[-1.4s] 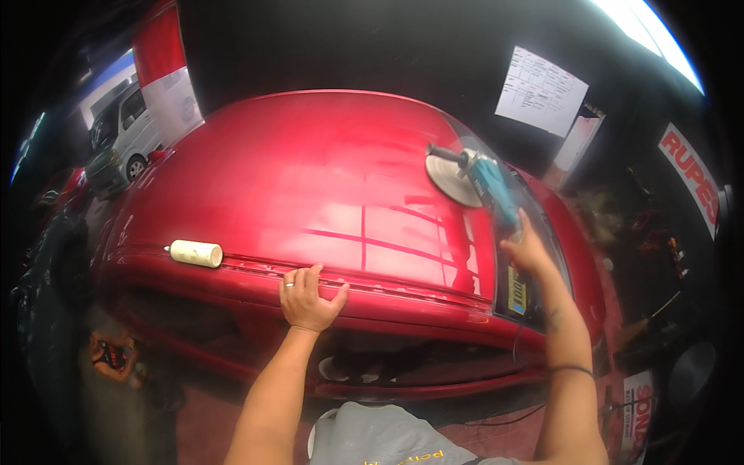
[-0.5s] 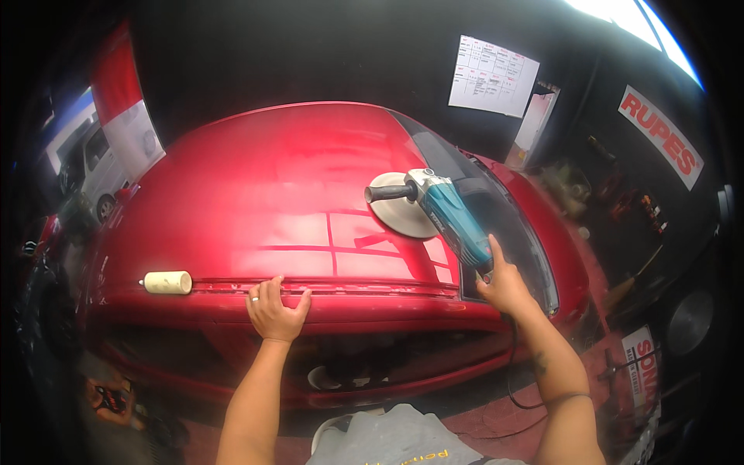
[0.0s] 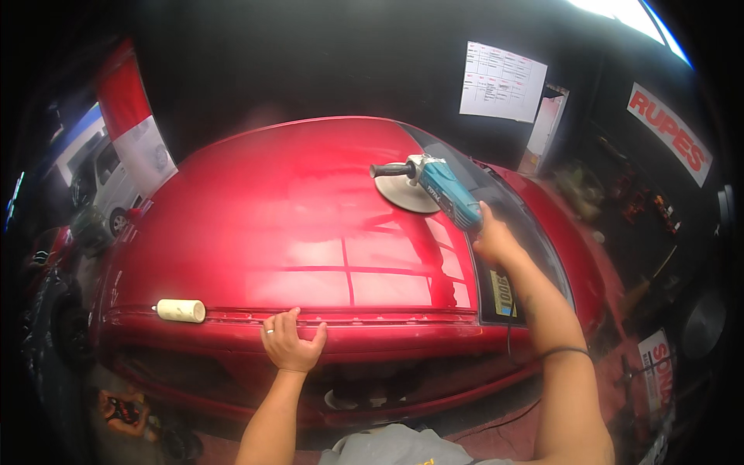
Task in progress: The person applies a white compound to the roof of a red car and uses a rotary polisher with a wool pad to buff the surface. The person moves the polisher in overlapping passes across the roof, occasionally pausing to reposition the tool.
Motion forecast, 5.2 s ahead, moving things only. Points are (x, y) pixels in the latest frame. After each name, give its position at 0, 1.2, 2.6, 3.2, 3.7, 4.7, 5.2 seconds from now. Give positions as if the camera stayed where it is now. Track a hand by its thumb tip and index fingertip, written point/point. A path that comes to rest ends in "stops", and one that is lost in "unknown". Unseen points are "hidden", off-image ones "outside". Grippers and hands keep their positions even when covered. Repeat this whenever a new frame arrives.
teal rotary polisher with wool pad: (438, 184) (362, 150) (430, 166) (428, 165) (402, 166) (367, 162) (360, 163)
right hand: (479, 244)/(486, 202) (409, 188)/(407, 153) (460, 187)/(460, 212) (456, 182)/(453, 210) (439, 188)/(437, 214) (404, 174)/(408, 205) (396, 174)/(400, 204)

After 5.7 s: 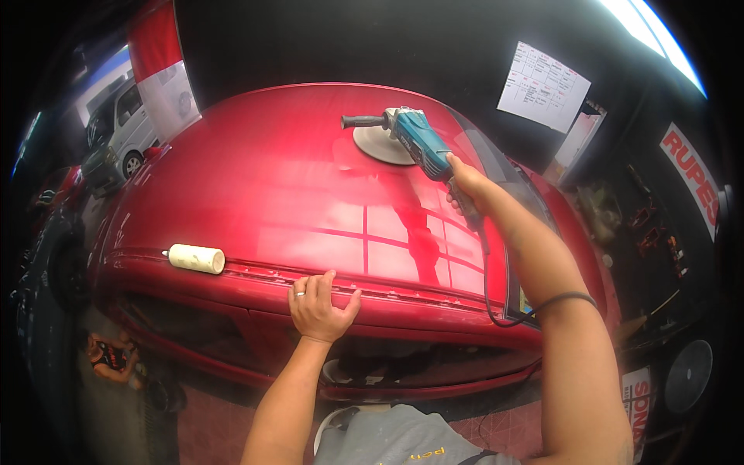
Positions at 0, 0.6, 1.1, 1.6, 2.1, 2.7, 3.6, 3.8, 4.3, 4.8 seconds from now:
teal rotary polisher with wool pad: (413, 136) (412, 136) (396, 132) (444, 159) (420, 184) (390, 210) (460, 229) (440, 219) (379, 208) (488, 242)
left hand: (353, 290)/(333, 273) (353, 290)/(333, 273) (353, 290)/(333, 273) (351, 288)/(331, 273) (362, 247)/(348, 241) (380, 211)/(403, 219) (460, 235)/(469, 244) (438, 227)/(453, 237) (371, 206)/(392, 217) (479, 240)/(486, 250)
right hand: (449, 153)/(447, 184) (447, 155)/(445, 184) (419, 162)/(427, 168) (467, 216)/(478, 182) (423, 256)/(442, 213) (381, 286)/(409, 258) (469, 279)/(459, 284) (450, 271)/(442, 276) (376, 321)/(411, 259) (461, 334)/(490, 292)

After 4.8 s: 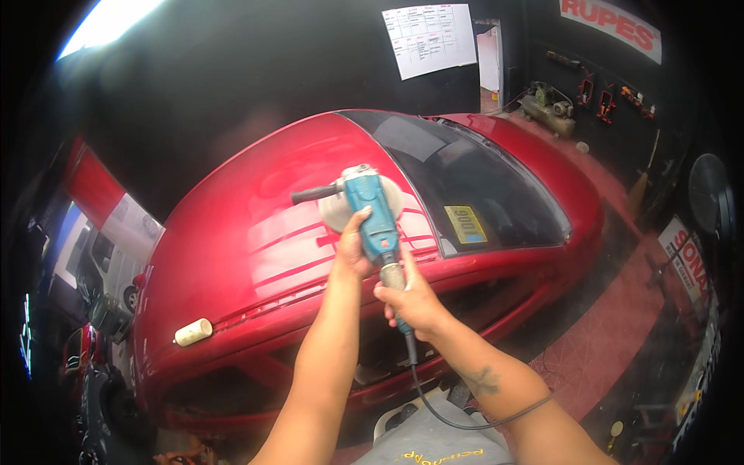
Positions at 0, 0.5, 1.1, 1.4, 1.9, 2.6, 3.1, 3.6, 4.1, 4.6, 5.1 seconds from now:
teal rotary polisher with wool pad: (370, 206) (371, 204) (340, 209) (313, 217) (280, 247) (414, 226) (324, 250) (261, 276) (382, 229) (358, 249) (295, 266)
left hand: (364, 209)/(388, 212) (368, 204)/(387, 211) (333, 213)/(356, 218) (306, 222)/(331, 224) (271, 261)/(297, 251) (413, 235)/(428, 239) (319, 262)/(344, 257) (257, 288)/(283, 273) (397, 241)/(412, 238) (374, 265)/(388, 256) (303, 282)/(325, 266)
right hand: (375, 292)/(399, 245) (376, 294)/(399, 245) (348, 303)/(372, 253) (331, 311)/(352, 256) (321, 340)/(325, 282) (429, 336)/(444, 278) (363, 360)/(370, 294) (325, 359)/(312, 301) (430, 332)/(438, 274) (419, 350)/(421, 290) (371, 345)/(361, 291)

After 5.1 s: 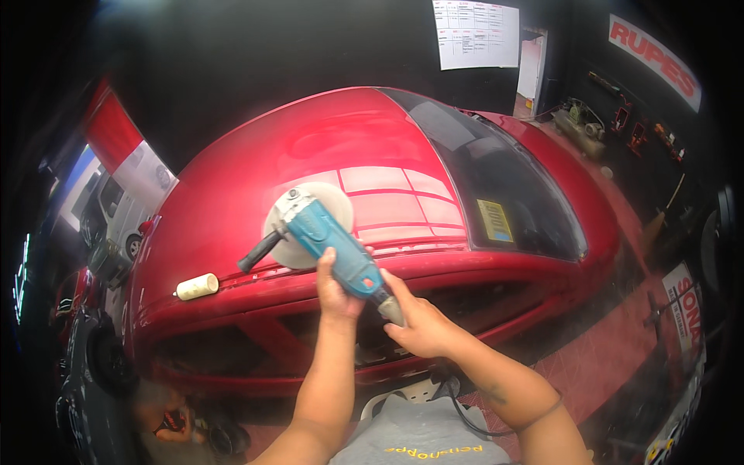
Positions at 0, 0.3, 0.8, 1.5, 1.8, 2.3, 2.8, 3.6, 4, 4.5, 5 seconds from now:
teal rotary polisher with wool pad: (322, 232) (442, 224) (376, 223) (359, 215) (438, 196) (425, 145) (401, 107) (439, 141) (466, 186) (417, 122) (392, 109)
left hand: (328, 251)/(352, 238) (457, 241)/(464, 236) (391, 240)/(402, 236) (367, 231)/(386, 225) (458, 210)/(455, 205) (349, 260)/(340, 255) (357, 272)/(343, 271) (363, 268)/(343, 271) (362, 266)/(344, 268) (367, 269)/(346, 271) (368, 269)/(349, 274)
right hand: (389, 326)/(388, 269) (473, 331)/(487, 279) (421, 336)/(431, 278) (425, 311)/(425, 268) (482, 278)/(497, 251) (468, 199)/(472, 186) (433, 142)/(435, 141) (485, 198)/(489, 185) (513, 265)/(518, 243) (459, 169)/(464, 159) (422, 140)/(433, 134)

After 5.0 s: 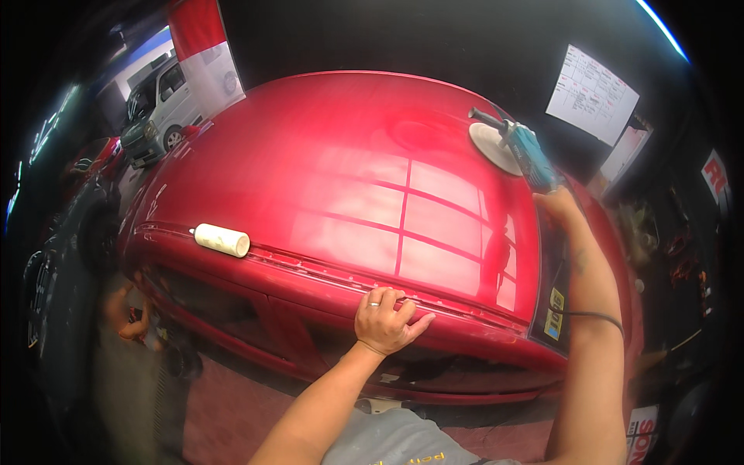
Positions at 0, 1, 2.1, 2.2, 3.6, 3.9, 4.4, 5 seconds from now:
teal rotary polisher with wool pad: (521, 148) (451, 116) (528, 166) (526, 166) (520, 171) (539, 196) (495, 171) (474, 165)
right hand: (534, 198)/(545, 196) (492, 167)/(492, 122) (552, 234)/(562, 186) (550, 234)/(561, 186) (551, 249)/(559, 196) (561, 280)/(577, 227) (535, 255)/(540, 198) (528, 253)/(525, 192)

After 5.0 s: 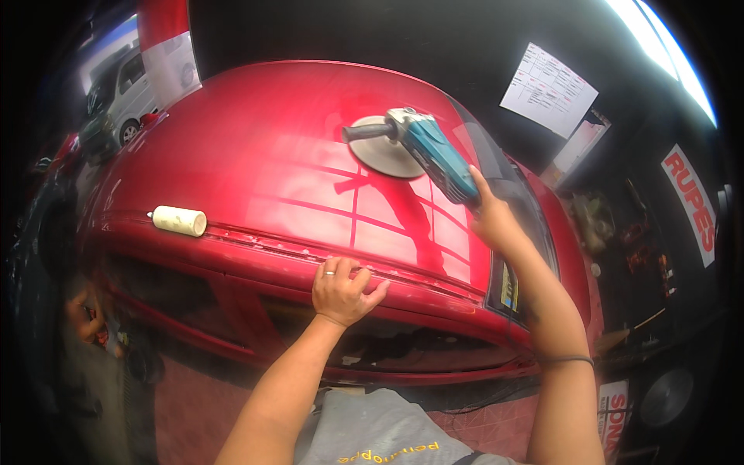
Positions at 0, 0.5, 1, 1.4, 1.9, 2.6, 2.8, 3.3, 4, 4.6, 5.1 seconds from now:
teal rotary polisher with wool pad: (424, 143) (493, 193) (387, 150) (458, 169) (482, 158) (398, 112) (440, 126) (467, 129) (384, 90) (475, 129) (497, 169)
right hand: (479, 224)/(474, 168) (515, 278)/(532, 229) (445, 231)/(435, 176) (492, 253)/(496, 202) (498, 224)/(510, 181) (434, 177)/(431, 128) (468, 188)/(471, 145) (480, 176)/(492, 141) (406, 134)/(407, 102) (486, 169)/(501, 141) (509, 234)/(528, 195)

